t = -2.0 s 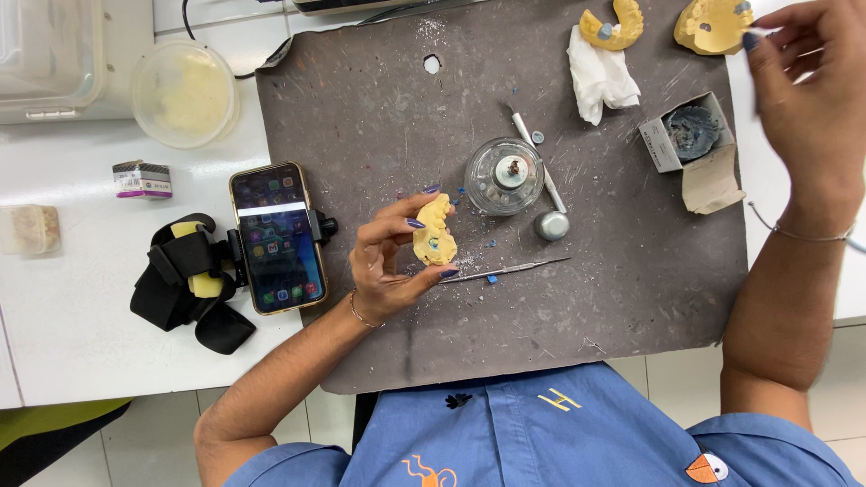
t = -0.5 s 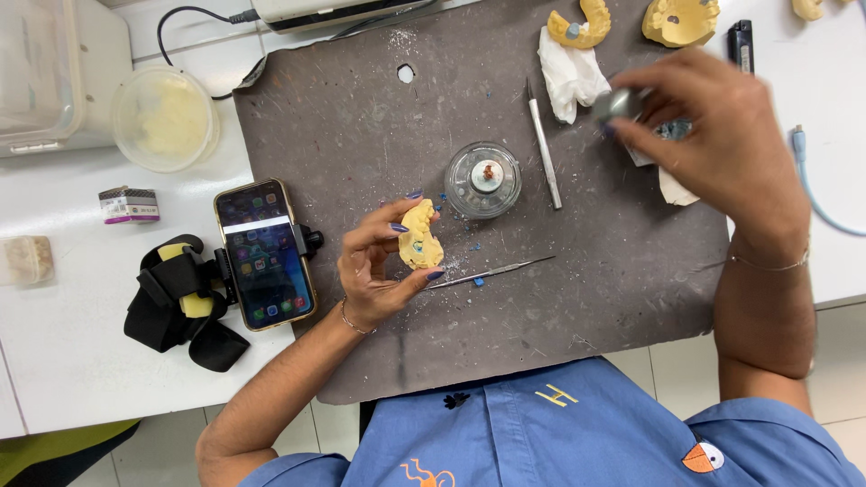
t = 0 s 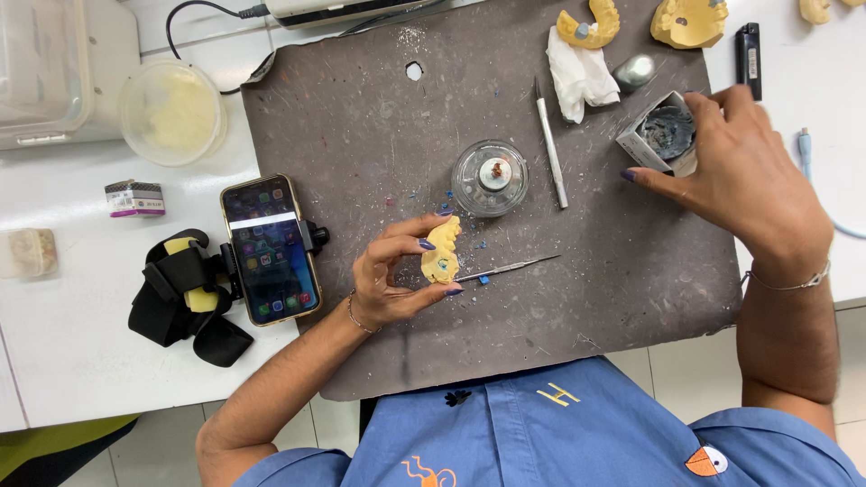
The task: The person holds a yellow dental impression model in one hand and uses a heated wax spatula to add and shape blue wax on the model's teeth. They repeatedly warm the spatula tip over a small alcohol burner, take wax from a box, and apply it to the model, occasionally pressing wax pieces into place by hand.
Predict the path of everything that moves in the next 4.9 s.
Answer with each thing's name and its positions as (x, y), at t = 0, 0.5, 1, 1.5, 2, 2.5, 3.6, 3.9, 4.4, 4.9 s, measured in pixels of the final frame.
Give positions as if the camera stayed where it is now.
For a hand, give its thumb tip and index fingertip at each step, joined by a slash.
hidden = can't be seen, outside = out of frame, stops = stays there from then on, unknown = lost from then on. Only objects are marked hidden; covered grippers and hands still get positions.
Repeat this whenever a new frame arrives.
yellow dental model with small blue wax tooth: (441, 252) (440, 251) (440, 251) (426, 237) (404, 232) (409, 223) (430, 230) (436, 234) (493, 314) (513, 314)
double-ended metal wax spatula: (501, 269) (501, 269) (501, 269) (497, 269) (497, 294) (697, 114) (641, 134) (639, 128) (625, 147) (622, 149)
open cardboard box of blue wax: (663, 138) (569, 213) (594, 202) (576, 221) stops
silver craft knife: (551, 143) (551, 143) (556, 134) (573, 116) stops
left hand: (456, 291)/(421, 243) (454, 291)/(418, 244) (455, 289)/(419, 243) (444, 273)/(398, 229) (429, 268)/(373, 230) (432, 256)/(377, 218) (452, 267)/(406, 226) (461, 273)/(416, 219) (491, 350)/(504, 299) (502, 356)/(525, 288)
right hand: (644, 176)/(703, 89) (568, 248)/(562, 179) (593, 242)/(586, 176) (553, 283)/(531, 249) (540, 318)/(507, 285) (682, 126)/(671, 118) (625, 146)/(597, 148) (617, 138)/(596, 139) (594, 155)/(576, 154) (604, 153)/(602, 155)

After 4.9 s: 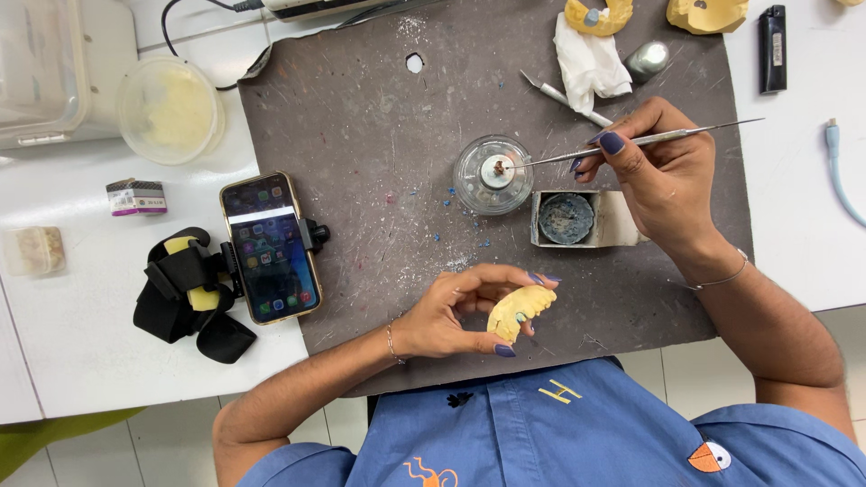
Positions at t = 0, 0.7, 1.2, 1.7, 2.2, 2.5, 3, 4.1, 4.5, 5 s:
yellow dental model with small blue wax tooth: (518, 311) (514, 296) (513, 292) (513, 290) (504, 298) (504, 295) (500, 283) (508, 289) stops
double-ended metal wax spatula: (633, 142) (635, 141) (640, 142) (639, 151) (641, 156) (641, 157) (640, 160) (668, 253) stops
left hand: (506, 354)/(531, 285) (501, 334)/(528, 273) (500, 331)/(523, 256) (500, 327)/(521, 254) (489, 338)/(515, 261) (490, 329)/(515, 256) (487, 323)/(508, 250) (501, 330)/(514, 257) stops
right hand: (614, 145)/(612, 147) (620, 139)/(596, 141) (622, 143)/(603, 138) (621, 156)/(602, 145) (621, 156)/(594, 153) (618, 158)/(590, 154) (589, 176)/(589, 158) (604, 284)/(604, 280) (606, 286)/(607, 285) (599, 284)/(605, 284)

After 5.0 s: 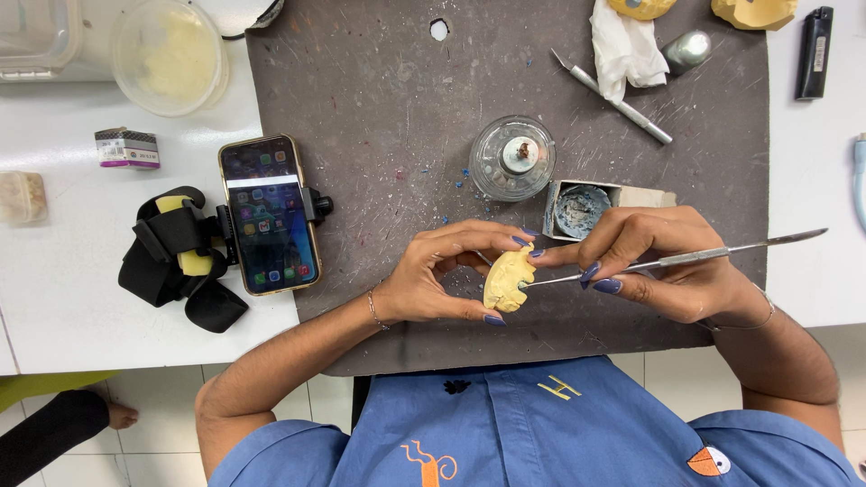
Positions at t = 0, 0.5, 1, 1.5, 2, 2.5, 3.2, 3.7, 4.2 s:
double-ended metal wax spatula: (677, 258) (693, 282) (672, 344) (695, 197) (665, 184) (659, 178) (693, 289) stops
left hand: (496, 318)/(517, 247) (497, 316)/(515, 245) (499, 314)/(511, 243) (502, 319)/(514, 248) (500, 314)/(505, 236) (501, 307)/(484, 246) (502, 310)/(474, 272) stops
right hand: (602, 281)/(608, 282) (606, 286)/(615, 276) (574, 315)/(599, 300) (638, 189)/(663, 176) (624, 180)/(631, 165) (621, 175)/(626, 159) (620, 294)/(629, 278) (620, 288)/(628, 278) (620, 287)/(630, 278)

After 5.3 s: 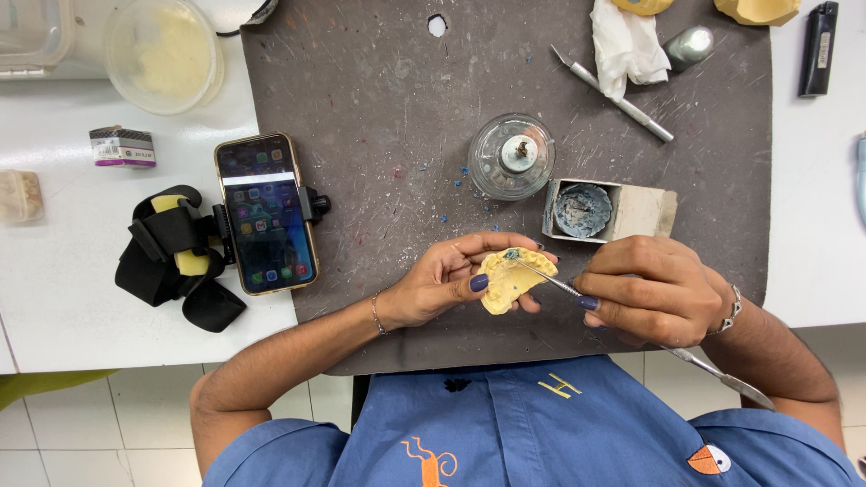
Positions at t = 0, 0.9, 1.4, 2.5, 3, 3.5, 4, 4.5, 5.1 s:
yellow dental model with small blue wax tooth: (514, 277) (507, 263) stops
double-ended metal wax spatula: (639, 329) (628, 219) (625, 220) (664, 273) (662, 278) (661, 280) (668, 275) (672, 273) (662, 261)
left hand: (481, 285)/(532, 245) (468, 252)/(527, 242) (466, 244)/(525, 234) (475, 272)/(523, 235) (476, 276)/(520, 233) (470, 268)/(522, 235) (457, 252)/(520, 239) stops
right hand: (580, 314)/(598, 300) (592, 202)/(617, 200) (592, 204)/(601, 201) (596, 265)/(610, 256) (593, 267)/(610, 260) (594, 267)/(610, 262) (600, 266)/(613, 256) (600, 262)/(619, 254) (599, 251)/(618, 239)

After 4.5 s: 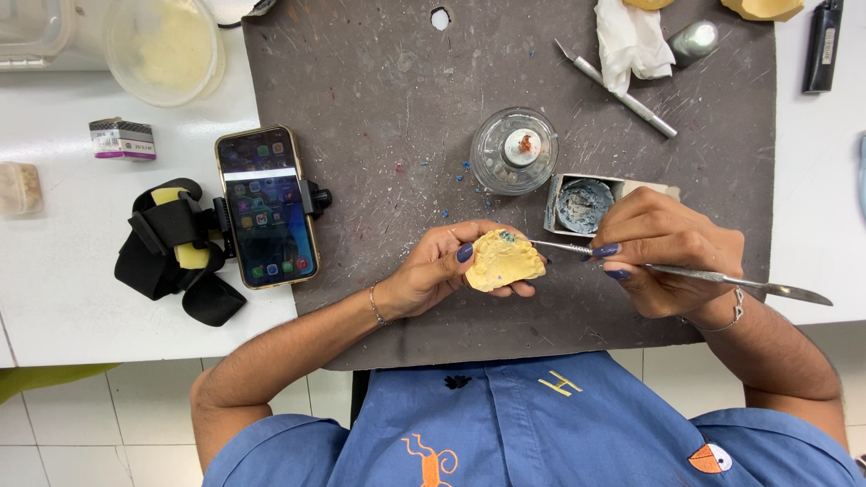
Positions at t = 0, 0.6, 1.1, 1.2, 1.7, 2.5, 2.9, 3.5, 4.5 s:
double-ended metal wax spatula: (673, 269) (662, 257) (647, 210) (646, 208) (646, 202) (663, 273) stops
left hand: (460, 254)/(521, 238) (460, 249)/(520, 236) (454, 253)/(522, 239) (458, 254)/(523, 240) (460, 249)/(523, 238) (461, 250)/(525, 237) (462, 250)/(525, 239) (459, 250)/(522, 239) (475, 264)/(524, 237)
right hand: (601, 258)/(620, 250) (600, 247)/(619, 236) (601, 188)/(620, 183) (602, 189)/(620, 183) (600, 184)/(616, 177) (596, 260)/(611, 257) (598, 265)/(613, 262) (605, 263)/(620, 260) (613, 256)/(630, 253)

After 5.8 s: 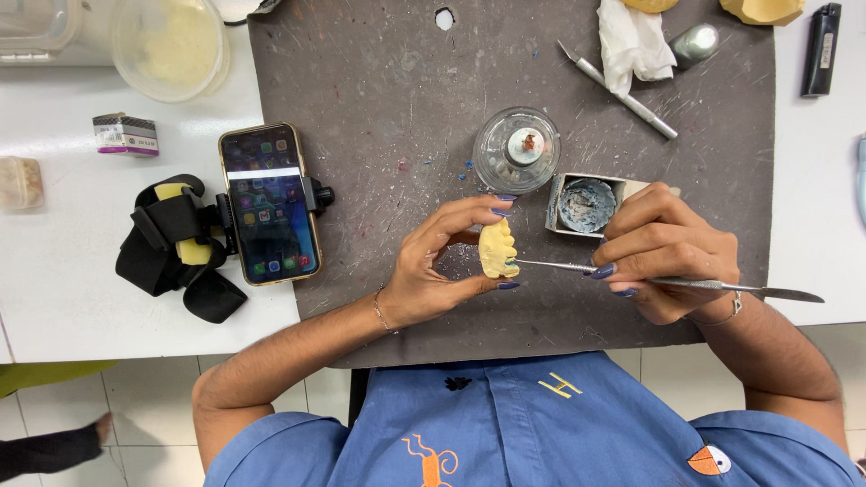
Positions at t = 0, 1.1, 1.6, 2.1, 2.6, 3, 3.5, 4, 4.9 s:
double-ended metal wax spatula: (668, 280) (671, 283) (667, 285) (670, 285) (672, 283) (673, 281) (671, 283) (691, 214) (655, 188)
right hand: (604, 281)/(619, 271) (605, 282)/(620, 273) (600, 284)/(614, 272) (598, 297)/(617, 270) (600, 295)/(618, 270) (602, 291)/(621, 269) (598, 294)/(616, 269) (630, 207)/(654, 197) (605, 181)/(626, 171)

